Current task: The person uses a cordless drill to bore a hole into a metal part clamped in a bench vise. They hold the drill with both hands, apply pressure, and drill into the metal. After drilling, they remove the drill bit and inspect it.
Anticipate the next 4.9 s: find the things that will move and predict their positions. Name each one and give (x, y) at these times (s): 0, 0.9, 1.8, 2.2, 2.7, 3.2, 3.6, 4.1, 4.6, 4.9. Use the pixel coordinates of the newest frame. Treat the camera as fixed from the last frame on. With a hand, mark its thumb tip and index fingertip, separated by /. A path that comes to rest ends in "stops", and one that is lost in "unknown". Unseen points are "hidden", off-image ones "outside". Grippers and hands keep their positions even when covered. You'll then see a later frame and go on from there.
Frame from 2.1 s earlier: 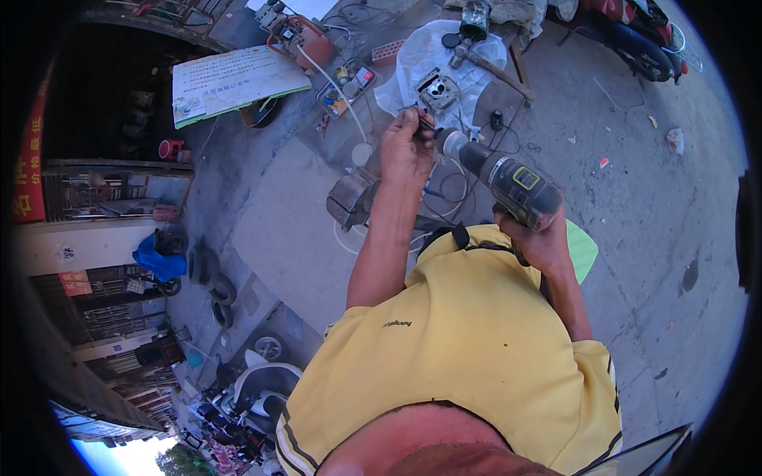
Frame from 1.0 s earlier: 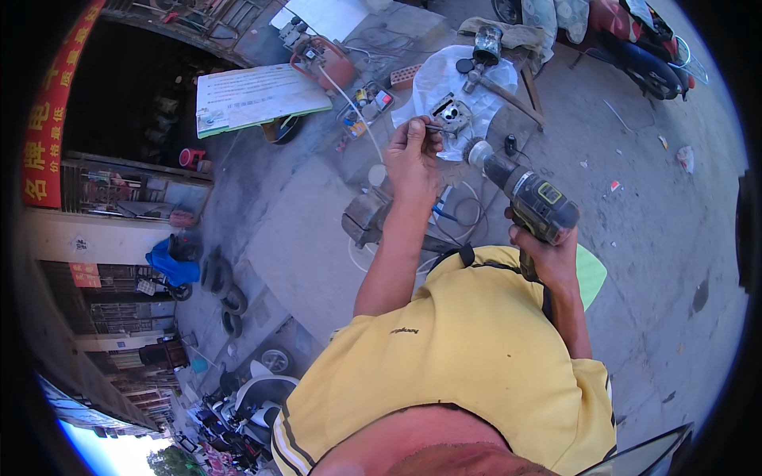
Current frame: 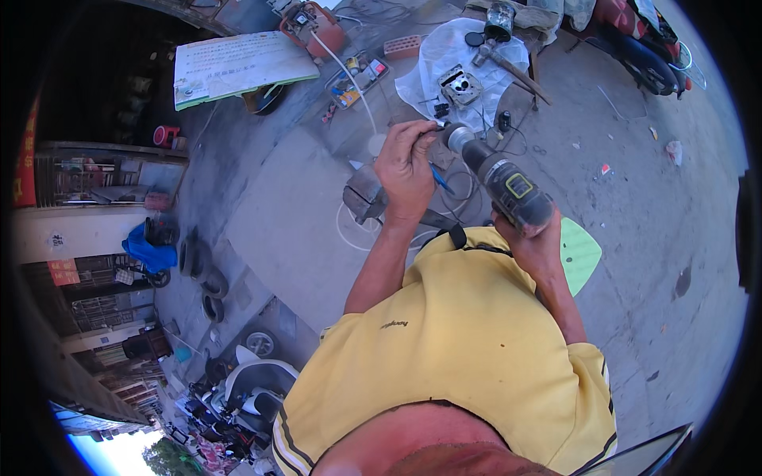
cordless drill with wire brush: (502, 178) (477, 184) (463, 187) (459, 187) (460, 182) (464, 180) (457, 183) (454, 182) (460, 180) (466, 179)
small metal engine valve: (433, 130) (407, 140) (384, 158) (383, 160) (385, 155) (387, 159) (388, 156) stops
left hand: (431, 131)/(431, 123) (404, 148)/(403, 141) (387, 159)/(378, 157) (384, 160)/(377, 158) (380, 160)/(379, 154) (386, 163)/(382, 157) (391, 160)/(382, 155) (388, 156)/(379, 154) stops
right hand: (496, 215)/(501, 201) (470, 220)/(472, 207) (456, 225)/(459, 211) (454, 225)/(455, 213) (455, 220)/(456, 207) (458, 218)/(459, 206) (455, 221)/(457, 208) (449, 221)/(455, 207) (456, 217)/(460, 202) (459, 214)/(462, 200)

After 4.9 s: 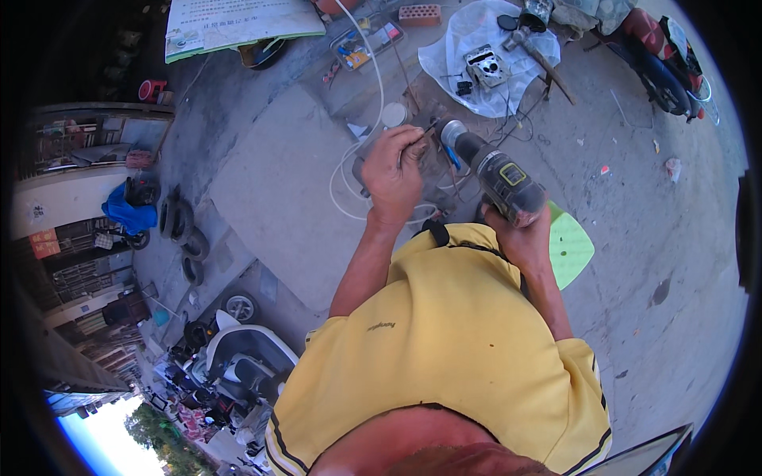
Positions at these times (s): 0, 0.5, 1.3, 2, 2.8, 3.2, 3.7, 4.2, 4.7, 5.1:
cordless drill with wire brush: (498, 173) (512, 170) (495, 180) (492, 178) (498, 177) (501, 171) (500, 177) (507, 166) (519, 167) (522, 167)
small metal engine valve: (425, 132) (414, 120) (423, 127) (422, 125) (425, 128) (420, 129) (421, 124) (418, 131) (407, 126) (402, 129)
left hand: (415, 138)/(415, 132) (403, 128)/(396, 124) (422, 134)/(412, 133) (417, 130)/(408, 131) (417, 135)/(415, 133) (411, 131)/(404, 130) (411, 126)/(403, 129) (397, 125)/(393, 131) (382, 121)/(392, 123) (377, 123)/(389, 125)
right hand: (486, 207)/(490, 193) (492, 207)/(499, 180) (484, 216)/(485, 203) (484, 213)/(485, 200) (486, 212)/(488, 201) (490, 210)/(492, 191) (486, 215)/(487, 195) (490, 201)/(496, 186) (495, 201)/(504, 176) (498, 201)/(507, 175)

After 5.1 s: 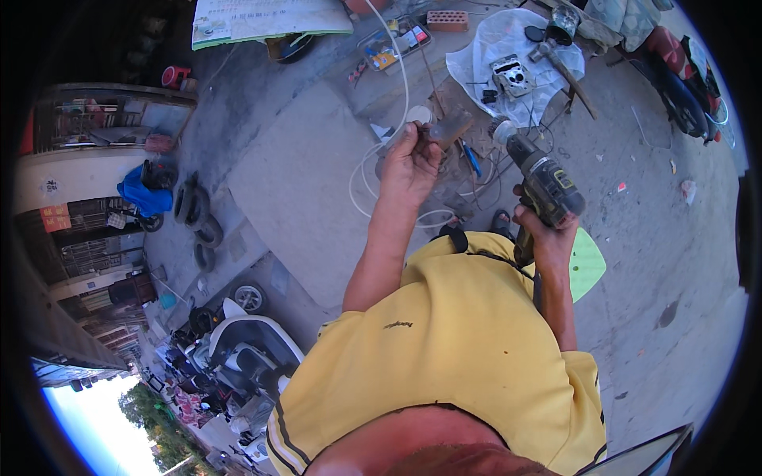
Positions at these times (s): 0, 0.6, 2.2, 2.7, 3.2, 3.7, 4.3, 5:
cordless drill with wire brush: (543, 177) (540, 185) (512, 203) (513, 206) (507, 212) (502, 217) stops
small metal engine valve: (429, 132) (420, 139) (391, 154) (396, 153) (408, 155) (409, 155) (410, 154) (405, 159)
left hand: (404, 124)/(416, 127) (404, 133)/(417, 137) (367, 148)/(377, 139) (377, 150)/(386, 140) (395, 155)/(401, 144) (397, 152)/(401, 143) (400, 149)/(403, 139) (397, 152)/(397, 144)
right hand: (518, 209)/(528, 185) (520, 206)/(529, 188) (484, 227)/(500, 203) (485, 232)/(500, 207) (476, 242)/(490, 216) (473, 248)/(485, 221) stops

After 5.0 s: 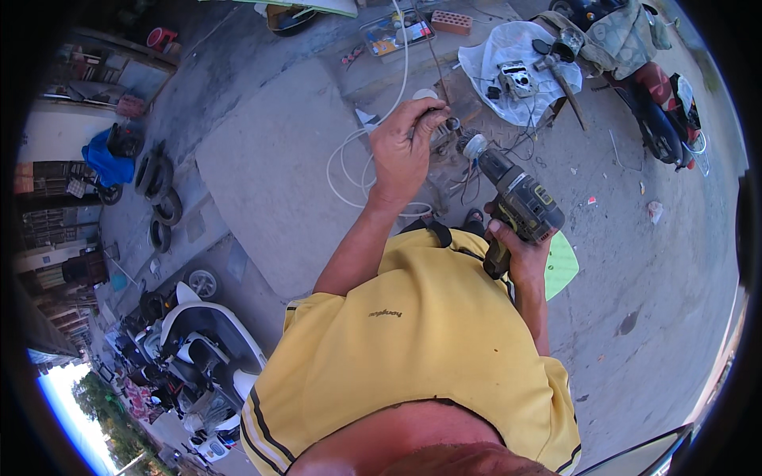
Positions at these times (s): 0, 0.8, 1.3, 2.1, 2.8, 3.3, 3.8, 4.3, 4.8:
left hand: (438, 112)/(439, 104) (452, 124)/(446, 119) (446, 125)/(436, 122) (442, 122)/(441, 118) (441, 117)/(440, 113) (456, 120)/(445, 119) (458, 120)/(446, 122) (445, 116)/(434, 117) (451, 122)/(443, 116)
right hand: (490, 223)/(503, 198) (487, 228)/(495, 213) (484, 226)/(490, 215) (485, 228)/(491, 215) (488, 224)/(495, 212) stops

